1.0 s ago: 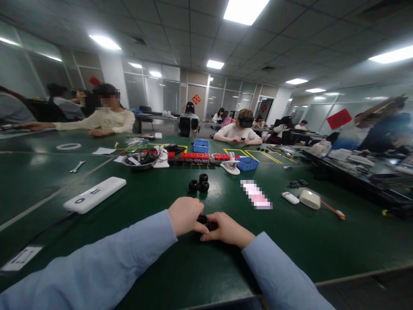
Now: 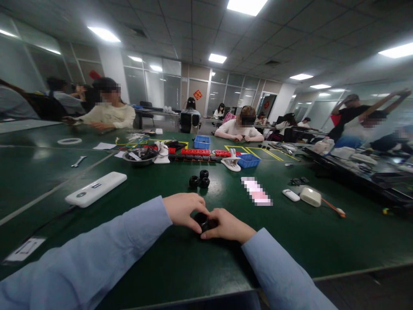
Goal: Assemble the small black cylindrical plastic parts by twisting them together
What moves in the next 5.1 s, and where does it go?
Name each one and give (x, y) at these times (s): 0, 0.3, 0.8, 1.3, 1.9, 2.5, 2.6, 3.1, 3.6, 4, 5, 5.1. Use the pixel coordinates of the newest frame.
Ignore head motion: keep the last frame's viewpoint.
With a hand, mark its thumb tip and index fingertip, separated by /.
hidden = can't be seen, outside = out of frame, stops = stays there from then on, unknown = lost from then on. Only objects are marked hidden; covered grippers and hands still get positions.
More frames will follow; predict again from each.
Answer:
left hand: (200, 232)/(210, 218) (196, 230)/(209, 220) (200, 229)/(204, 216) (208, 229)/(196, 213) (215, 223)/(195, 211) (198, 232)/(212, 220) (198, 231)/(212, 219) (199, 230)/(212, 219) (201, 229)/(210, 219) (205, 232)/(204, 216) (203, 230)/(212, 216) (199, 231)/(212, 221)

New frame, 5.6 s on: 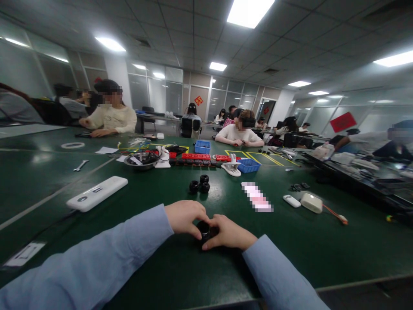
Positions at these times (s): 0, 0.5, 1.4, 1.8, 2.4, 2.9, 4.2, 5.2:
black cylindrical plastic assembly: (205, 232) (205, 224) (205, 230) (204, 230) (204, 230) (204, 229) (203, 217) (203, 216)
left hand: (201, 238)/(212, 226) (208, 236)/(202, 219) (202, 233)/(209, 224) (198, 234)/(211, 225) (200, 236)/(210, 226) (203, 238)/(203, 224) (200, 223)/(210, 209) (201, 221)/(207, 212)
right hand: (202, 252)/(201, 235) (201, 245)/(202, 234) (202, 249)/(201, 237) (202, 251)/(202, 239) (202, 251)/(201, 238) (202, 250)/(201, 238) (201, 234)/(201, 210) (202, 233)/(202, 220)

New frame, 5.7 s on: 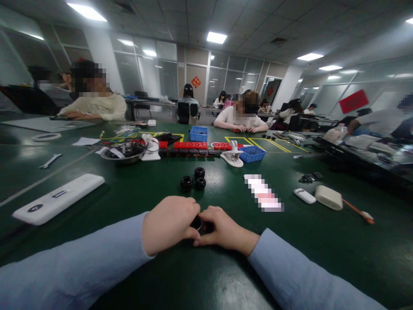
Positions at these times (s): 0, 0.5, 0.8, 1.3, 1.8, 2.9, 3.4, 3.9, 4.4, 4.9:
left hand: (197, 236)/(194, 220) (207, 228)/(188, 219) (215, 229)/(187, 218) (189, 233)/(207, 218) (191, 234)/(205, 221) (209, 232)/(186, 219) (193, 240)/(210, 228) (191, 235)/(207, 228) (193, 236)/(201, 224) (198, 233)/(192, 222)

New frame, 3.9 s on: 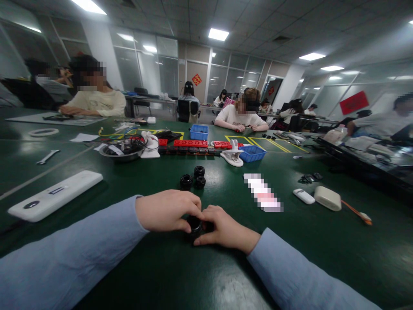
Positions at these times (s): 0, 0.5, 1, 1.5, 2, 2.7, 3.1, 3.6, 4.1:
left hand: (189, 231)/(204, 224) (191, 232)/(199, 221) (196, 229)/(190, 218) (209, 225)/(186, 216) (200, 225)/(200, 210) (189, 235)/(202, 223) (193, 237)/(192, 223) (208, 229)/(184, 211) (188, 231)/(203, 222)
right hand: (194, 248)/(192, 228) (193, 246)/(194, 228) (192, 244)/(197, 229) (191, 244)/(199, 230) (193, 246)/(197, 229) (194, 248)/(191, 227) (194, 250)/(197, 231) (193, 248)/(201, 231) (194, 248)/(193, 229)

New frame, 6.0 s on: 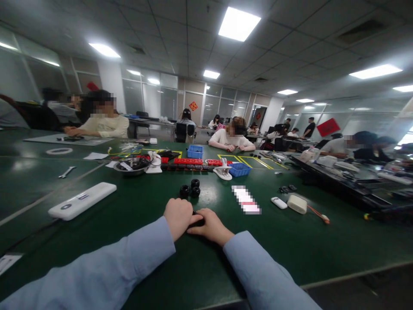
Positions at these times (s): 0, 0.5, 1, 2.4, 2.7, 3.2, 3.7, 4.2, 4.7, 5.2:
black cylindrical plastic assembly: (197, 220) (191, 218) (191, 217) (184, 217) (185, 220) (181, 219) (186, 219) stops
left hand: (206, 214)/(187, 213) (184, 208)/(173, 220) (184, 207)/(183, 201) (189, 228)/(191, 220) (188, 232)/(190, 222) (187, 231)/(187, 226) (189, 233)/(189, 224) (189, 232)/(189, 221) stops
right hand: (187, 233)/(195, 224) (187, 232)/(195, 224) (189, 234)/(190, 217) (189, 214)/(185, 212) (193, 216)/(183, 215) (185, 227)/(182, 229) (188, 218)/(186, 212) (187, 221)/(188, 213) (187, 221)/(187, 212) (191, 221)/(183, 212)

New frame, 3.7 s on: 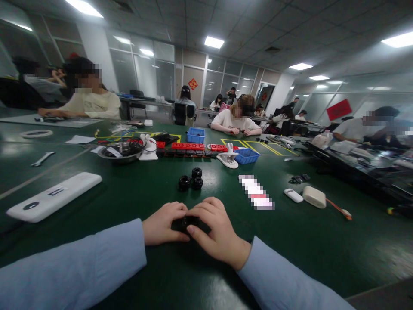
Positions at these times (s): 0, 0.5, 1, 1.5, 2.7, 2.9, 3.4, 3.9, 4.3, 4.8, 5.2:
black cylindrical plastic assembly: (185, 224) (188, 222) (188, 221) (186, 223) (177, 224) (178, 223) (189, 221) (190, 221) (188, 221) (186, 223) (182, 226)
right hand: (188, 228)/(185, 217) (187, 227)/(188, 216) (187, 227)/(186, 214) (192, 227)/(182, 215) (183, 235)/(173, 238) (182, 237)/(172, 240) (183, 227)/(188, 208) (183, 228)/(189, 214) (185, 226)/(187, 214) (190, 225)/(183, 215) (184, 233)/(173, 223)

